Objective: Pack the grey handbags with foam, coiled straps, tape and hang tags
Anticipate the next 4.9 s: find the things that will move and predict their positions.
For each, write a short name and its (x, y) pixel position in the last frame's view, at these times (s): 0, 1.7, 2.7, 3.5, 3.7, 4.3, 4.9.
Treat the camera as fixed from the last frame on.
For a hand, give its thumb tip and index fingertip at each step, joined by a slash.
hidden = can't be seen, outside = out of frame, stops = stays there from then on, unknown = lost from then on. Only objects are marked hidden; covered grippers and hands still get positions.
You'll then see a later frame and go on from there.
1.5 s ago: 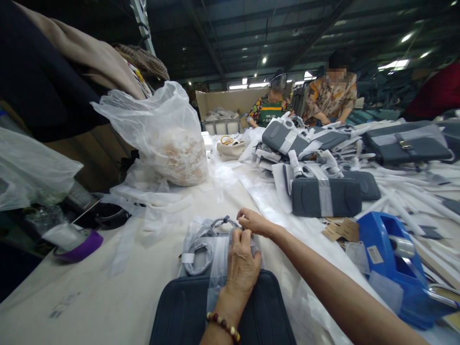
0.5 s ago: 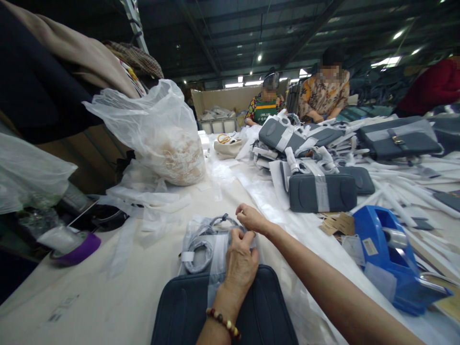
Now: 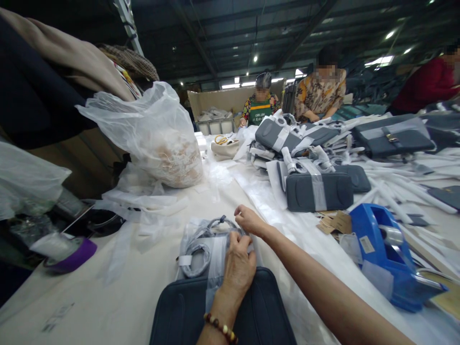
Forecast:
brown hang tag with string: hidden (344, 222) (342, 195) (351, 184) (341, 195) (303, 247) (314, 240)
left hand: (246, 252)/(253, 244) (250, 253)/(249, 239) (249, 253)/(251, 239) (249, 253)/(251, 240) (261, 253)/(264, 244) (316, 291)/(308, 266) (280, 287)/(282, 292)
right hand: (231, 216)/(233, 215) outside/(452, 290) (348, 182)/(349, 185) (368, 167)/(374, 166) (370, 176)/(373, 175) (339, 241)/(335, 236) (387, 292)/(377, 283)

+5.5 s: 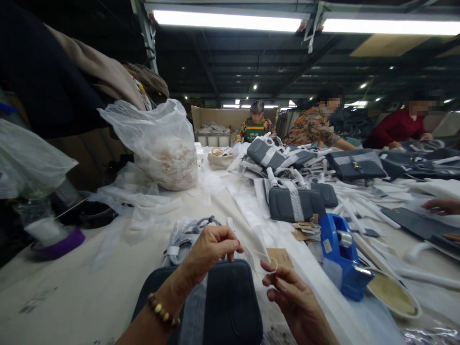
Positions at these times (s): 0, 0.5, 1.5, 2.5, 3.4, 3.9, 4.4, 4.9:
brown hang tag with string: (279, 260) (227, 268) (255, 263) (250, 273) (253, 240) (243, 220) (241, 221) (237, 214)
left hand: (239, 245)/(238, 251) (228, 236)/(226, 238) (226, 237)/(227, 242) (239, 236)/(234, 240) (209, 224)/(214, 225) (217, 220)/(220, 224) (213, 228)/(217, 225) (213, 223)/(211, 223)
right hand: (278, 281)/(273, 272) (263, 320)/(251, 297) (271, 262)/(265, 259) (266, 278)/(260, 276) (227, 216)/(233, 226) (221, 217)/(222, 221) (221, 224)/(219, 226) (229, 215)/(224, 218)

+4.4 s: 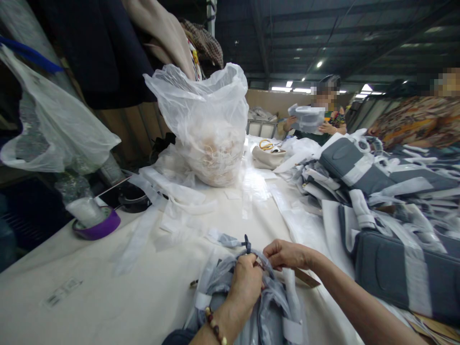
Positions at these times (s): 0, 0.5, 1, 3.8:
grey handbag with coiled straps: (241, 337) (241, 337) (241, 337) outside
brown hang tag with string: (306, 278) (306, 272) (305, 264) (290, 334)
left hand: (259, 272)/(267, 270) (262, 269)/(263, 276) (265, 269)/(273, 271) outside
right hand: (272, 270)/(268, 272) (286, 260)/(279, 263) (272, 263)/(274, 255) outside

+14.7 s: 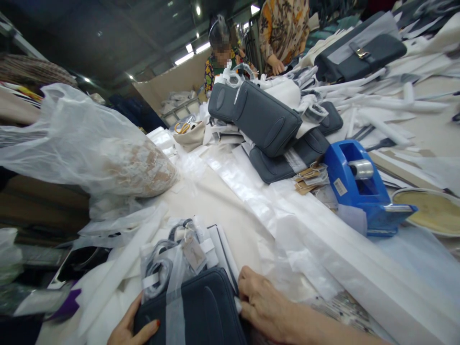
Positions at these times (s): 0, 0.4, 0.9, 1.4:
grey handbag with coiled straps: (188, 311) (188, 314) (209, 299) (176, 291)
left hand: (155, 312)/(148, 292) (151, 316)/(150, 292) (181, 322)/(178, 276) (184, 315)/(182, 280)
right hand: (238, 301)/(239, 314) (236, 300)/(240, 298) unknown

